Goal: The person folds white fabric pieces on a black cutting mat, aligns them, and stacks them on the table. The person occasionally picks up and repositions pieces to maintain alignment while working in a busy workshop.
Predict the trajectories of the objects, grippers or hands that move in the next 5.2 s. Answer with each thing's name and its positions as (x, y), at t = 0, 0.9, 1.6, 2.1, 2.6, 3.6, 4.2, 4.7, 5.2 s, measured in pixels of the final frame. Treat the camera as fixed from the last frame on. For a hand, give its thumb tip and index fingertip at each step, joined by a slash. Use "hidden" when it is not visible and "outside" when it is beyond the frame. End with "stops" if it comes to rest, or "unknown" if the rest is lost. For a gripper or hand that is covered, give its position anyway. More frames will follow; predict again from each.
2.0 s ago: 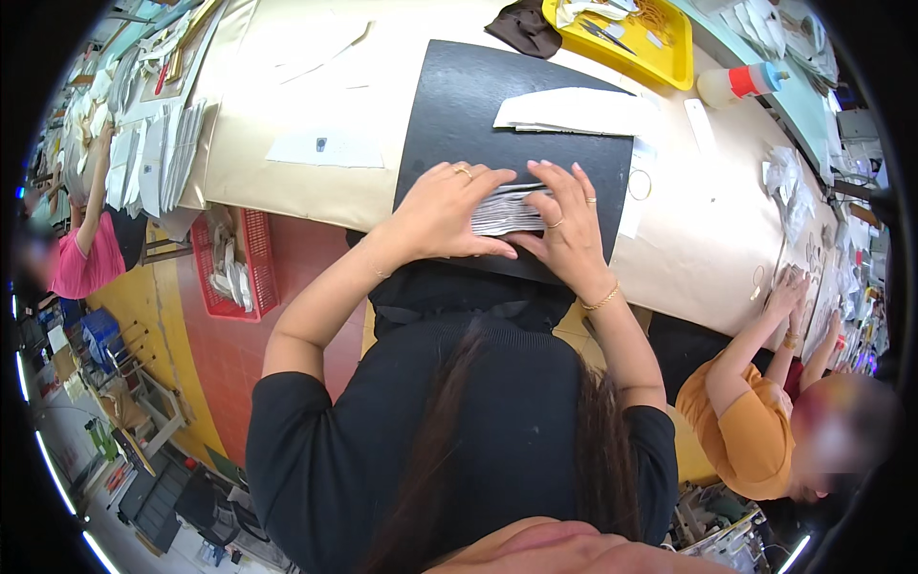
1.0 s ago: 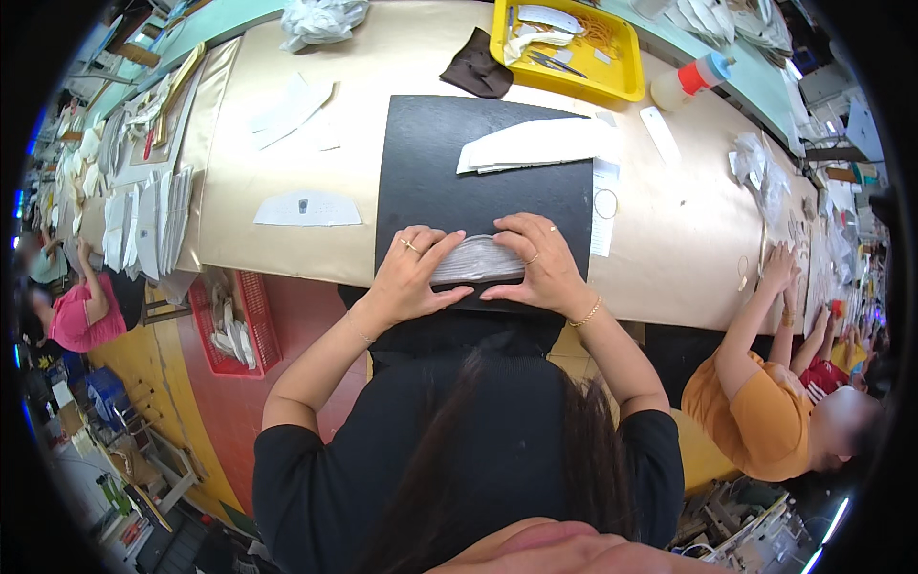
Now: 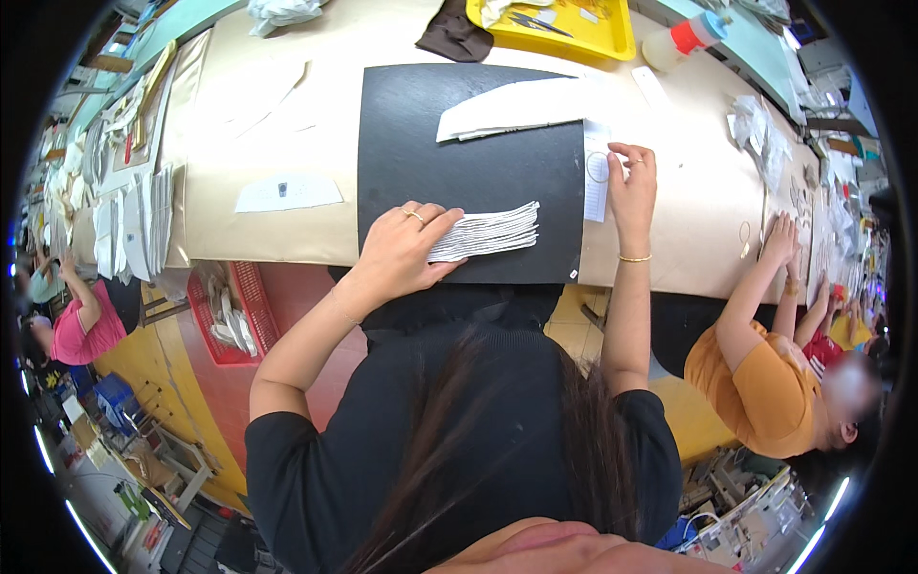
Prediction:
stack of white fabric pieces: (473, 234) (454, 194) (413, 206) (314, 139) (366, 205) (199, 215) (192, 218) stops
rubber band: (598, 166) (520, 159) (436, 124) (387, 108) (359, 205) (195, 218) stops
few loose white fabric pieces: (273, 95) (273, 95) (273, 95) (273, 95) (273, 95) (273, 95) (275, 86) (309, 32) (383, 88)
left hand: (459, 258)/(457, 212) (413, 199)/(477, 213) (411, 194)/(417, 188) (290, 171)/(325, 114) (360, 208)/(371, 174) (191, 223)/(192, 214) (255, 127)/(271, 122) (289, 92)/(298, 92) (352, 126)/(371, 115)
right hand: (605, 155)/(613, 148) (505, 167)/(514, 129) (451, 270)/(385, 193) (521, 52)/(446, 54) (443, 147)/(432, 63) (324, 120)/(313, 102) (311, 77)/(324, 68) (330, 61)/(326, 63) (411, 132)/(411, 122)

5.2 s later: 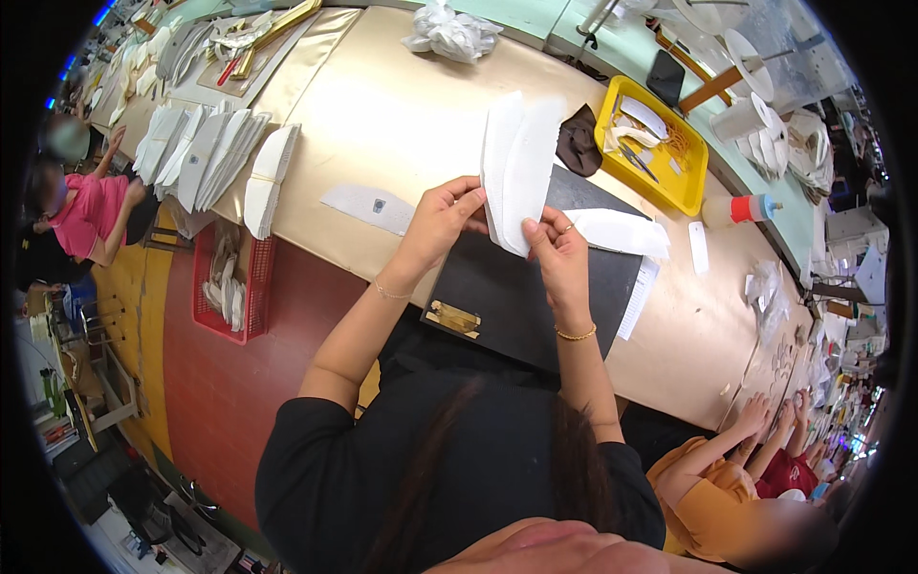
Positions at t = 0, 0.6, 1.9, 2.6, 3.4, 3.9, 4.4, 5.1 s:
few loose white fabric pieces: (518, 169) (541, 239) hidden hidden hidden hidden hidden hidden
pile of curved white pieces: (612, 232) (612, 232) (626, 233) (621, 250) (586, 228) stops
bundle of white fabric pieces with logo: (201, 158) (201, 158) (201, 158) (201, 158) (201, 158) (206, 145) (509, 234) (512, 235)
left hand: (481, 188)/(496, 185) (499, 212)/(500, 226) (602, 228)/(600, 193) (588, 254)/(597, 227) (218, 139)/(177, 134) (216, 134)/(201, 129) (495, 248)/(513, 241) (520, 285)/(515, 226)
right hand: (528, 219)/(525, 207) (588, 241)/(591, 230) (667, 287)/(672, 282) (645, 261)/(665, 248) (530, 280)/(533, 265) (534, 276)/(537, 265) (541, 204)/(517, 190) (512, 261)/(527, 245)

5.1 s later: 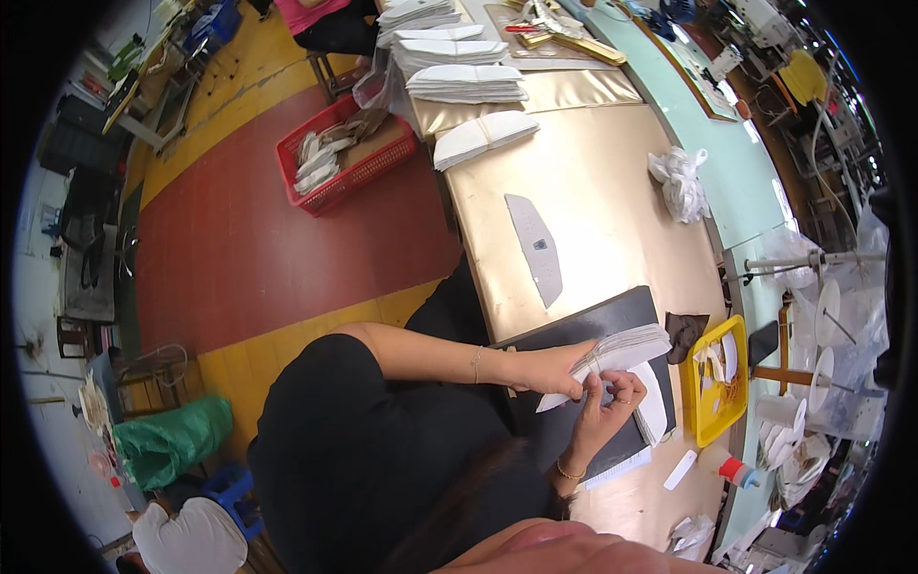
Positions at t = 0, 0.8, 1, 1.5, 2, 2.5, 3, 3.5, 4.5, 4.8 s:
bundle of white fabric pieces with logo: (610, 359) (613, 370) (615, 372) (617, 357) (597, 378) (579, 403) (582, 395) (593, 401) (624, 404) (624, 404)
rubber band: (591, 364) (602, 374) (606, 374) (606, 384) (615, 425) (621, 459) (624, 486) stops
left hand: (582, 394)/(610, 354) (582, 400)/(609, 363) (585, 402)/(614, 365) (586, 380)/(614, 353) (567, 389)/(595, 376) (579, 393)/(577, 396) (578, 389)/(578, 385) (576, 388)/(589, 359) (549, 359)/(541, 367) (567, 380)/(557, 387)
right hand: (592, 375)/(608, 373) (600, 383)/(603, 388) (604, 383)/(604, 389) (597, 401)/(601, 406) (692, 488)/(680, 488) (626, 483)/(625, 493) (605, 427)/(621, 419) (577, 437)/(593, 439) (552, 395)/(564, 389) (548, 403)/(578, 400)

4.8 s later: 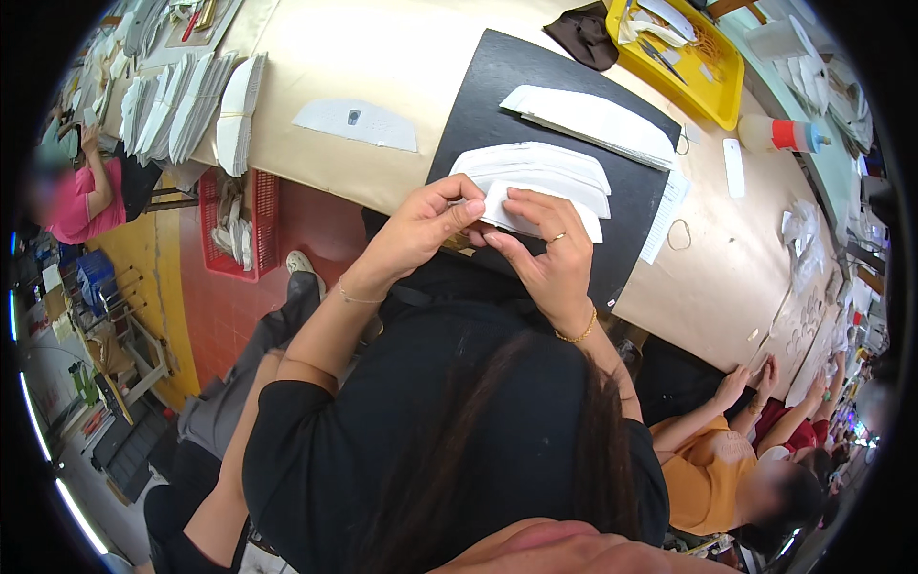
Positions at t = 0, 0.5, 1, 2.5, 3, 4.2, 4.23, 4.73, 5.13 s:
white fabric piece: (509, 208) (539, 210) (459, 181) (416, 42) (416, 42) hidden hidden hidden hidden
thin white backing sheet: hidden hidden (729, 242) (591, 117) (591, 117) hidden hidden hidden hidden
white fabric piece: hidden hidden hidden (483, 190) (514, 218) (431, 47) stops
left hand: (478, 199)/(482, 211) (535, 230)/(530, 231) (364, 181)/(397, 180) (464, 207)/(450, 187) (490, 216)/(492, 224) (370, 45)/(369, 56) (372, 53)/(368, 66) (475, 204)/(463, 166) (458, 203)/(448, 178)
right hand: (488, 237)/(512, 205) (536, 233)/(552, 224) (791, 287)/(784, 270) (489, 211)/(495, 189) (479, 245)/(515, 212) (530, 117)/(541, 114) (529, 119)/(540, 115) (531, 186)/(537, 180) (508, 206)/(512, 196)

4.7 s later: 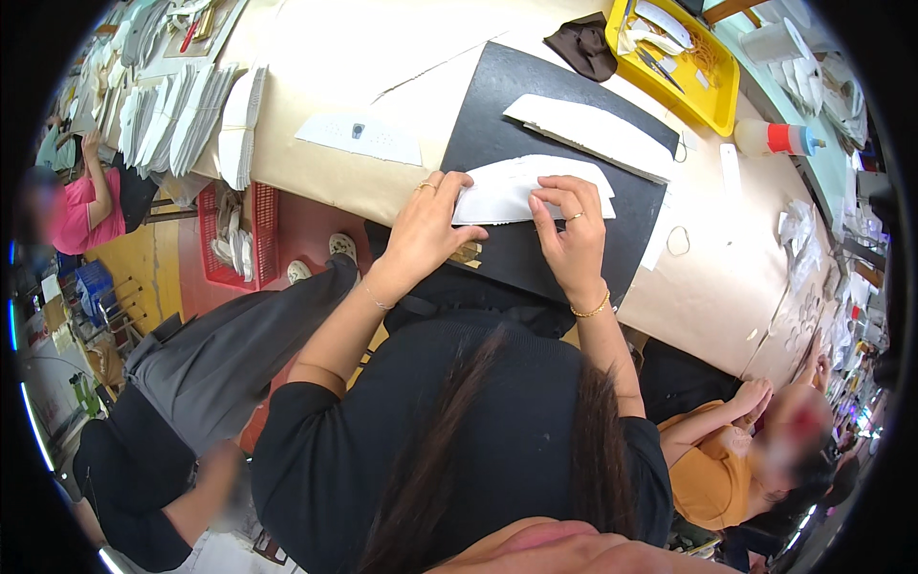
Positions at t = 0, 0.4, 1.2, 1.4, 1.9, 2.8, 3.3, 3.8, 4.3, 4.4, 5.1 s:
white fabric piece: hidden (491, 197) (545, 238) (545, 234) (261, 146) (442, 61) stops
thin white backing sheet: hidden hidden hidden (610, 229) (760, 242) hidden hidden hidden hidden hidden hidden
white fabric piece: hidden hidden hidden hidden hidden hidden (495, 195) (532, 216) (555, 248) (556, 250) (522, 246)
left hand: (478, 216)/(466, 179) (462, 215)/(451, 191) (542, 258)/(538, 253) (515, 251)/(514, 251) (205, 188)/(233, 123) (475, 198)/(458, 168) (474, 195)/(465, 209) (526, 231)/(522, 238) (539, 267)/(524, 266) (537, 267)/(522, 265) (535, 256)/(521, 254)
right hand: (533, 199)/(539, 193) (511, 219)/(515, 208) (552, 251)/(567, 249) (639, 235)/(636, 238) (800, 270)/(791, 275) (554, 156)/(568, 152) (503, 226)/(513, 212) (525, 232)/(542, 223) (591, 236)/(591, 243) (599, 231)/(596, 238) (519, 270)/(551, 242)

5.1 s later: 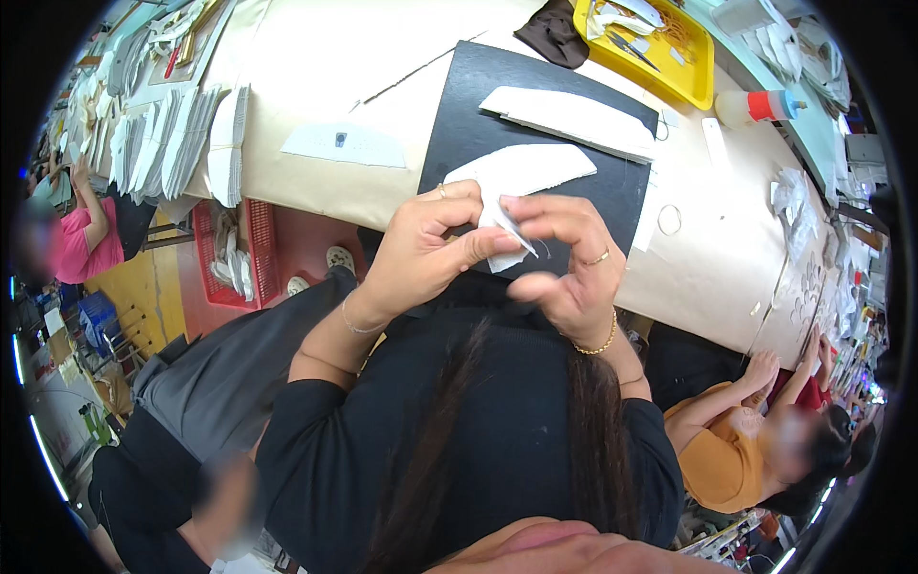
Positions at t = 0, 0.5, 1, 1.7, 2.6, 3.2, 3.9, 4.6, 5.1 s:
white fabric piece: (503, 237) (533, 237) (542, 237) (414, 56) stops
white fabric piece: hidden hidden hidden hidden hidden (471, 188) (510, 225) (537, 239) (521, 210)
left hand: (514, 244)/(501, 243) (514, 264)/(488, 268) (485, 280)/(464, 282) (366, 76)/(392, 50) (477, 208)/(464, 170) (459, 189)/(464, 190) (495, 221)/(497, 240) (517, 251)/(514, 259) (536, 242)/(518, 237)
right hand: (498, 258)/(528, 228) (631, 186)/(631, 191) (721, 160)/(716, 163) (737, 122)/(756, 146) (511, 137)/(528, 125) (484, 203)/(482, 184) (484, 249)/(511, 213) (568, 218)/(561, 225) (522, 251)/(538, 217)

